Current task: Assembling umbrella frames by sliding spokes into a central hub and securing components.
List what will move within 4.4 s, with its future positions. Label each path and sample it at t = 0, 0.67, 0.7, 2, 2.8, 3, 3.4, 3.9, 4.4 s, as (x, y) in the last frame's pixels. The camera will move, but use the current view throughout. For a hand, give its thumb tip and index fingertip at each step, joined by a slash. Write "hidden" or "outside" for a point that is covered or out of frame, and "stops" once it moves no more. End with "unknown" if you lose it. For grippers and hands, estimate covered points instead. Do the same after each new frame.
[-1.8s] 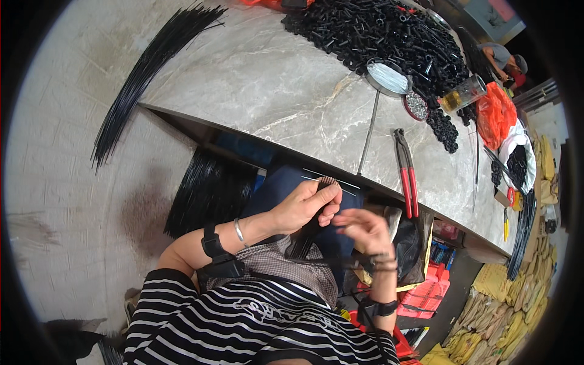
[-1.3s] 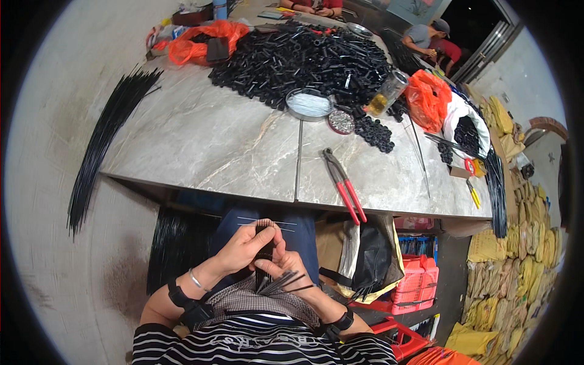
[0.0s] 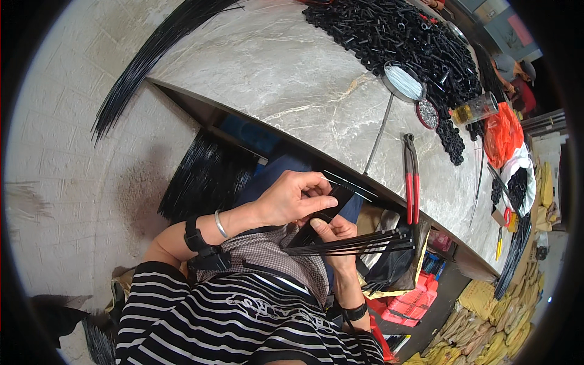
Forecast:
black plastic tubular hub: hidden hidden hidden hidden (355, 85) (351, 128) (338, 148) (336, 150) (336, 154)
left hand: (331, 202)/(326, 198) (328, 201)/(325, 194) (327, 197)/(324, 190) (345, 48)/(338, 42) (351, 83)/(356, 88) (349, 124)/(354, 131) (336, 147)/(342, 153) (335, 150)/(341, 156) (334, 155)/(338, 161)
right hand: (314, 221)/(311, 222) (316, 218)/(312, 212) (316, 217)/(311, 211) (313, 212)/(307, 207) (320, 215)/(313, 211) (323, 214)/(316, 210) (322, 211)/(316, 207) (321, 209)/(315, 206) (316, 208)/(312, 206)

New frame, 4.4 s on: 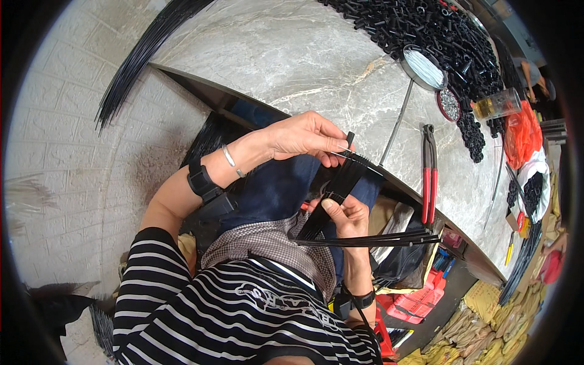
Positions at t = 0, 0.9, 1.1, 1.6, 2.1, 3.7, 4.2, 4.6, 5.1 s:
bundle of black umbrella spokes: (326, 208) (325, 207) (324, 208) (323, 209) (320, 209) (329, 213) (334, 218) (336, 270) (373, 243)
black plastic tubular hub: (349, 143) (347, 145) (349, 149) (348, 155) (344, 153) (336, 179) (366, 198) (391, 214) (415, 231)
left hand: (346, 145)/(351, 151) (344, 159)/(350, 156) (344, 167)/(353, 156) (341, 173)/(355, 164) (337, 171)/(351, 157) (334, 195)/(346, 188) (341, 208)/(344, 205) (336, 270)/(356, 267) (404, 222)/(416, 200)
right hand: (325, 201)/(321, 198) (324, 200)/(320, 197) (323, 204)/(317, 200) (319, 207)/(314, 205) (315, 206)/(311, 202) (332, 205)/(326, 194) (333, 216)/(331, 210) (334, 273)/(334, 264) (391, 242)/(392, 231)

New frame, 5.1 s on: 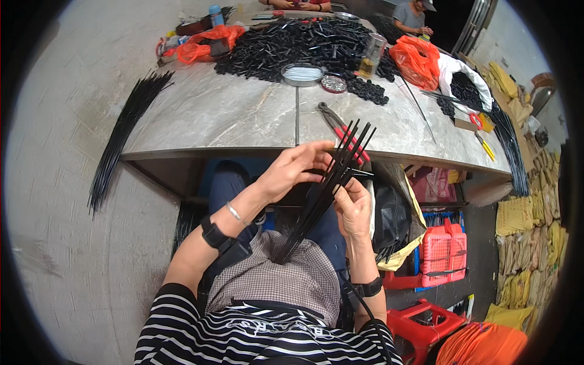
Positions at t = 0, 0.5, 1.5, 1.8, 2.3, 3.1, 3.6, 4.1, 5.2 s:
bundle of black umbrella spokes: (321, 199) (290, 203) (284, 194) (279, 196) (279, 200) (275, 199) (278, 199) (281, 201) (274, 200)
black plastic tubular hub: (348, 168) (315, 166) (305, 160) (295, 163) (294, 165) (288, 166) (291, 166) (291, 164) (286, 162)
left hand: (323, 160)/(331, 148) (301, 159)/(311, 157) (299, 178)/(306, 158) (293, 183)/(300, 163) (294, 188)/(299, 168) (290, 188)/(299, 168) (290, 184)/(298, 161) (290, 182)/(295, 160) (280, 178)/(290, 156)
right hand: (335, 188)/(332, 182) (303, 193)/(305, 187) (294, 186)/(294, 183) (292, 191)/(291, 186) (291, 191)/(296, 188) (285, 195)/(287, 191) (287, 196)/(289, 190) (292, 194)/(295, 195) (285, 193)/(286, 191)

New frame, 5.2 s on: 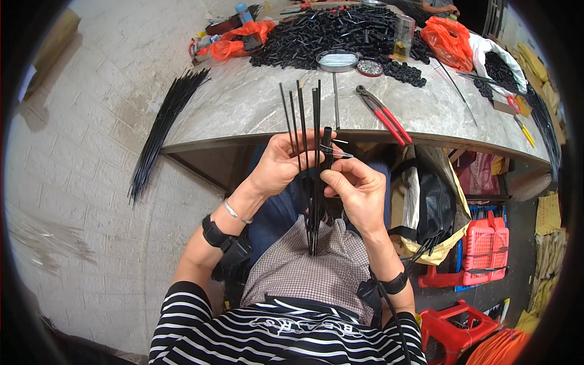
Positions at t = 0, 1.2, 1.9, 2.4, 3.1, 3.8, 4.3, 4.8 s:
bundle of black umbrella spokes: (315, 181) (311, 183) (309, 185) (306, 186) (301, 185) (307, 176) (316, 166) (345, 167)
black plastic tubular hub: (327, 141) (323, 146) (320, 151) (316, 153) (311, 153) (316, 146) (328, 138) (356, 142)
left hand: (321, 158)/(330, 135) (317, 161)/(327, 140) (312, 166)/(324, 144) (309, 168)/(322, 144) (302, 168)/(313, 144) (310, 156)/(322, 139) (326, 147)/(332, 127) (349, 137)/(366, 136)
right hand: (326, 173)/(328, 171) (326, 175)/(325, 172) (322, 177)/(325, 175) (319, 177)/(324, 174) (315, 173)/(317, 174) (316, 164)/(326, 162) (333, 170)/(301, 190) (355, 174)/(330, 190)

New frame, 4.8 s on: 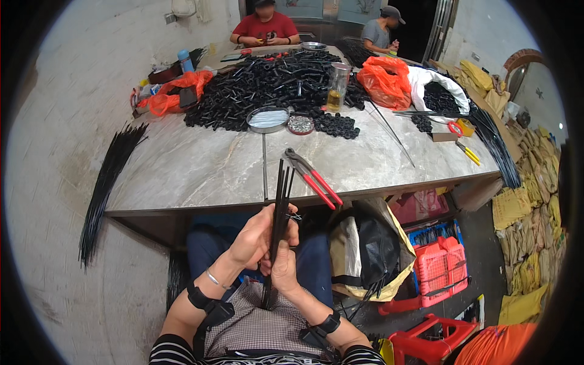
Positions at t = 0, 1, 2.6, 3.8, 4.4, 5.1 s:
bundle of black umbrella spokes: (276, 237) (172, 191) (216, 211) (215, 202) (221, 197) (221, 205)
black plastic tubular hub: (284, 215) hidden (225, 206) (221, 192) (226, 190) (228, 202)
red-handled pincer pliers: (313, 177) (313, 177) (313, 177) (314, 173) (285, 244) (281, 249)
left hand: (275, 213)/(294, 206) (149, 150)/(165, 149) (208, 223)/(240, 183) (217, 201)/(235, 202) (208, 188)/(243, 195) (212, 203)/(249, 202)
right hand: (288, 242)/(266, 257) (306, 241)/(303, 235) (231, 233)/(236, 204) (315, 187)/(328, 167) (291, 253)/(285, 249) (290, 258)/(277, 263)

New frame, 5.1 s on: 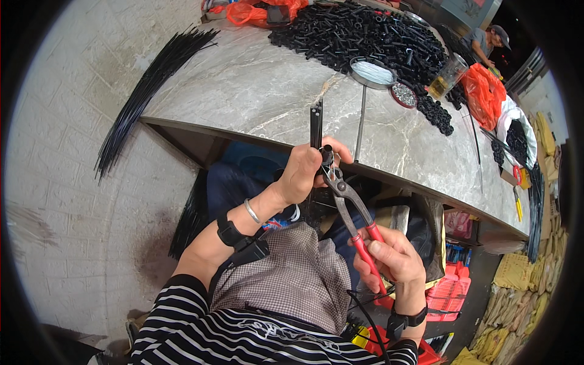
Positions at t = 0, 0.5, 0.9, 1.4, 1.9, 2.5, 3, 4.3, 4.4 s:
bundle of black umbrella spokes: (316, 155) (324, 160) (325, 164) (327, 171) (324, 172) (329, 178) (326, 173) (309, 152) (311, 151)
black plastic tubular hub: (327, 154) (336, 161) (336, 162) (337, 173) (334, 176) (340, 180) (336, 176) (319, 139) (320, 138)
red-handled pincer pliers: (361, 228) (353, 233) (359, 230) (363, 232) (362, 244) (358, 241) (351, 241) (380, 176) (387, 169)
left hand: (314, 153)/(345, 162) (325, 156)/(347, 172) (325, 159)/(347, 171) (325, 171)/(347, 179) (325, 177)/(348, 183) (330, 183)/(345, 189) (328, 180)/(350, 187) (306, 124)/(343, 146) (304, 122)/(341, 145)
right hand: (374, 246)/(351, 242) (357, 256)/(356, 250) (358, 250)/(358, 232) (365, 246)/(372, 227) (362, 268)/(354, 268) (353, 254)/(360, 221) (349, 257)/(349, 246) (376, 199)/(383, 185) (385, 187)/(396, 169)

